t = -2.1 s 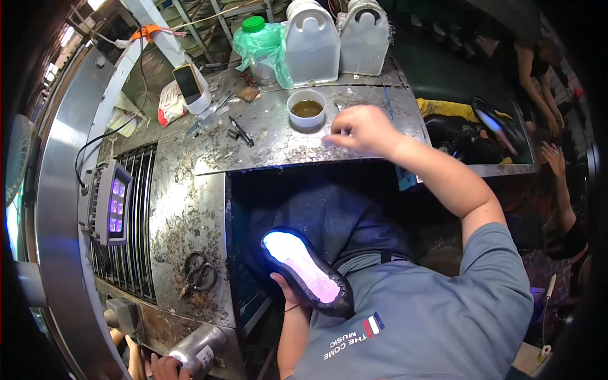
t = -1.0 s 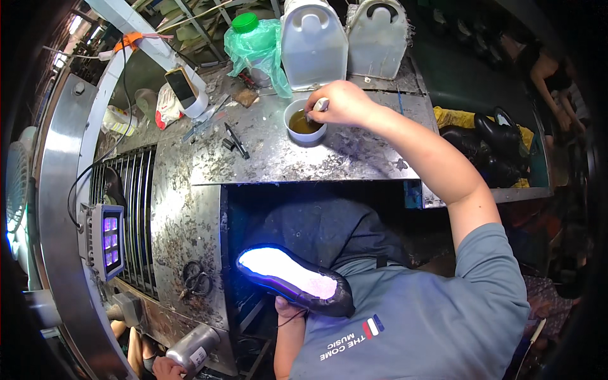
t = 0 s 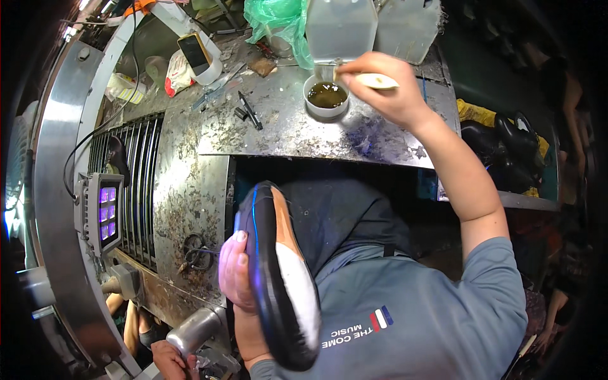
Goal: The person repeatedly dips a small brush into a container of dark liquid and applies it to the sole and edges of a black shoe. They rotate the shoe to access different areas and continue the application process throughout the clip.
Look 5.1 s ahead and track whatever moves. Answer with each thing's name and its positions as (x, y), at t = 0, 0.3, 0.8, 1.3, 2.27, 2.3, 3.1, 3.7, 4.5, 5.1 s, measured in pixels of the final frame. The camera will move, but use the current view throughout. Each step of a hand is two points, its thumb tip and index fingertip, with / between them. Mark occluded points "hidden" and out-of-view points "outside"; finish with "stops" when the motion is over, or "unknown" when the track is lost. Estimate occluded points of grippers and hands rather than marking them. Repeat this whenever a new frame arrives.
small brush with cream handle: (356, 79) (357, 90) (347, 102) (298, 182) (328, 217) (328, 219) (341, 245) (306, 252) (294, 221) (311, 227)
black leather shoe: (278, 275) (265, 260) (261, 258) (264, 263) (261, 258) (261, 258) (259, 253) (241, 242) (270, 256) (272, 257)
left hand: (271, 266)/(245, 257) (254, 266)/(255, 258) (255, 271)/(261, 265) (259, 277)/(269, 271) (245, 259)/(246, 251) (244, 258)/(244, 248) (244, 252)/(220, 226) (290, 269)/(262, 243) (272, 276)/(280, 246) (256, 264)/(273, 237)
right hand: (344, 88)/(344, 79) (349, 93)/(349, 86) (343, 117)/(331, 101) (278, 202)/(272, 185) (310, 236)/(304, 231) (312, 238)/(306, 233) (310, 257)/(300, 250) (267, 249)/(252, 243) (275, 235)/(272, 224) (294, 245)/(293, 234)

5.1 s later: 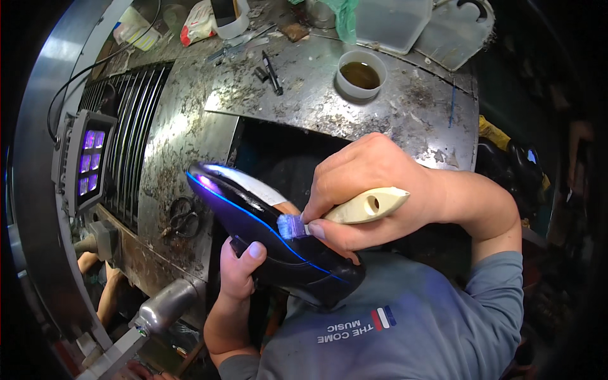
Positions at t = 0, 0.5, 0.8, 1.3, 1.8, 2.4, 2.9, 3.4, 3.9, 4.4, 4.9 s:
small brush with cream handle: (342, 213) (379, 68) (392, 57) (390, 72) (319, 201) (342, 245) (372, 260) (396, 282) (410, 69) (388, 59) (385, 76)
black leather shoe: (277, 237) (279, 239) (273, 238) (271, 238) (273, 238) (262, 233) stops
left hand: (260, 245)/(278, 215) (244, 241)/(258, 209) (240, 242)/(254, 208) (244, 242)/(255, 208) (252, 242)/(264, 209) (238, 234)/(248, 212) (222, 226)/(248, 204) (234, 220)/(267, 196) (263, 226)/(301, 213) (278, 232)/(309, 214) (278, 231)/(313, 212)
right hand: (319, 231)/(319, 217) (370, 73)/(371, 67) (380, 60)/(380, 52) (375, 73)/(376, 62) (296, 217)/(284, 205) (327, 249)/(330, 235) (370, 264)/(377, 240) (362, 275)/(382, 239) (384, 79)/(380, 62) (376, 60)/(375, 51) (372, 75)/(375, 66)

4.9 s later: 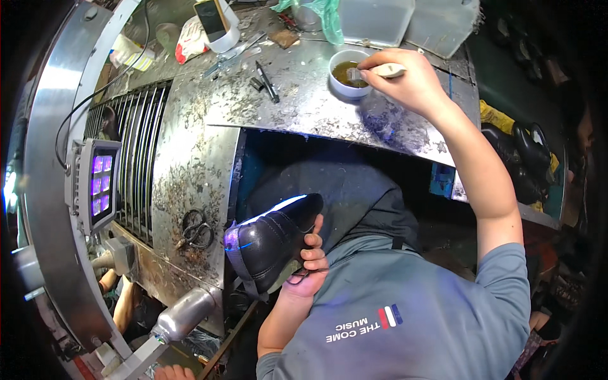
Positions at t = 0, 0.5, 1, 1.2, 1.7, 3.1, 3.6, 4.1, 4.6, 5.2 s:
small brush with cream handle: (375, 72) (313, 221) (312, 225) (310, 225) (315, 222) (374, 151) (369, 136) (431, 166) (505, 113) (546, 149)
black leather shoe: (271, 243) (262, 276) (250, 271) (248, 273) (253, 270) (145, 146) (141, 129) hidden hidden hidden
black leather shoe: hidden hidden hidden hidden hidden hidden hidden (526, 146) (495, 153) (513, 163)
left hand: (286, 235)/(319, 215) (280, 242)/(294, 237) (293, 241)/(303, 242) (299, 243)/(306, 249) (298, 244)/(302, 253) (145, 139)/(137, 147) (140, 125)/(122, 130) (135, 113)/(120, 114) (258, 172)/(239, 159) (352, 218)/(341, 199)
right hand: (363, 73)/(365, 64) (267, 241)/(260, 229) (297, 239)/(289, 226) (301, 244)/(289, 240) (303, 243)/(292, 237) (376, 175)/(369, 157) (361, 154)/(358, 141) (407, 173)/(413, 162) (489, 128)/(498, 110) (532, 147)/(545, 133)

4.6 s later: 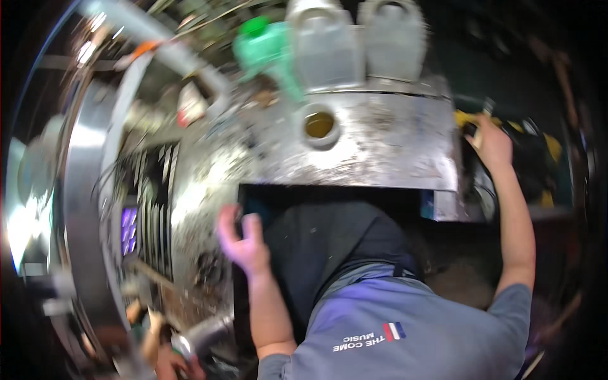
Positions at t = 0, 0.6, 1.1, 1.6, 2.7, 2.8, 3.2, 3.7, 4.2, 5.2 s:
small brush with cream handle: (485, 117) (533, 140) (326, 238) (332, 112) (336, 107) (338, 112) (340, 107) (336, 120) (289, 221) (312, 253)
black leather shoe: (480, 161) (502, 167) (292, 257) (279, 274) (269, 290) (269, 289) (266, 283) (258, 280) (263, 278) (257, 275)
left hand: (252, 219)/(236, 209) (334, 252)/(321, 236) (352, 262)/(315, 232) (292, 301)/(287, 268) (277, 287)/(251, 278) (278, 288)/(252, 278) (262, 289)/(256, 281) (259, 290)/(259, 286) (263, 295)/(267, 291) (249, 282)/(247, 275)
right hand: (470, 138)/(477, 116) (518, 143)/(529, 122) (306, 279)/(303, 255) (321, 119)/(327, 113) (326, 116)/(327, 106) (328, 119)/(329, 109) (327, 116)/(327, 105) (321, 131)/(318, 119) (274, 239)/(274, 226) (296, 271)/(290, 266)

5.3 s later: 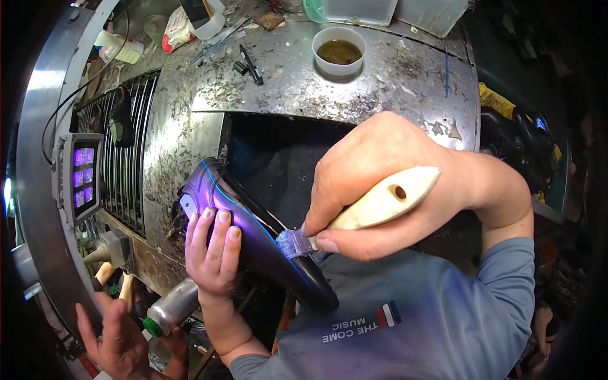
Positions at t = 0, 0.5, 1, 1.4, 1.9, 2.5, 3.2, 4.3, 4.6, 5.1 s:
small brush with cream handle: (355, 215) (379, 250) (376, 267) (341, 260) (308, 225) (322, 227) (350, 46) (364, 44) (376, 39) (351, 148)
black leather shoe: (258, 236) (252, 231) (249, 228) (238, 223) (257, 235) (265, 239) (284, 240) (288, 229) (287, 227) (283, 229)
left hand: (235, 238)/(235, 228) (243, 231)/(210, 207) (248, 230)/(212, 203) (284, 255)/(254, 225) (279, 275)/(269, 231) (250, 257)/(268, 220) (248, 240)/(266, 221) (204, 66)/(196, 58) (253, 222)/(269, 199) (257, 231)/(271, 204)
right hand: (330, 239)/(324, 231) (343, 264)/(337, 257) (324, 274)/(313, 259) (275, 256)/(256, 247) (275, 229)/(257, 221) (296, 240)/(291, 228) (345, 52)/(345, 45) (351, 47)/(355, 41) (355, 45)/(357, 35) (329, 167)/(320, 146)

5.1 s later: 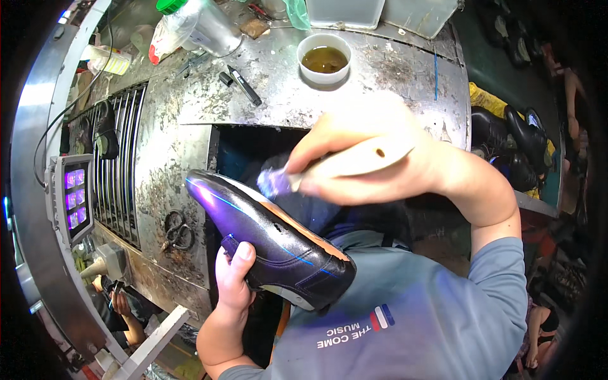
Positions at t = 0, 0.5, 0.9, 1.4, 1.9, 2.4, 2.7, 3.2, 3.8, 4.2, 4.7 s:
small brush with cream handle: (334, 165) (316, 221) (332, 251) (359, 265) (376, 279) (382, 288) (355, 52) (342, 42) (321, 163) (291, 253) (290, 258)
black leather shoe: (273, 242) (265, 244) (259, 244) (257, 246) (258, 245) (268, 243) (268, 245) (257, 242) (252, 243) (238, 266) (231, 276)
left hand: (247, 246)/(260, 218) (241, 249)/(256, 225) (234, 245)/(246, 226) (214, 241)/(239, 217) (215, 233)/(243, 204) (230, 232)/(264, 206) (254, 234)/(290, 214) (255, 240)/(297, 217) (251, 237)/(292, 219) (269, 238)/(294, 233) (277, 244)/(294, 248)
right hand: (313, 186)/(303, 165) (295, 233)/(292, 223) (315, 259)/(313, 249) (331, 261)/(341, 250) (348, 275)/(369, 252) (343, 269)/(353, 263) (327, 68)/(331, 49) (329, 50)/(329, 37) (290, 179)/(278, 159) (260, 256)/(267, 240) (254, 270)/(249, 262)

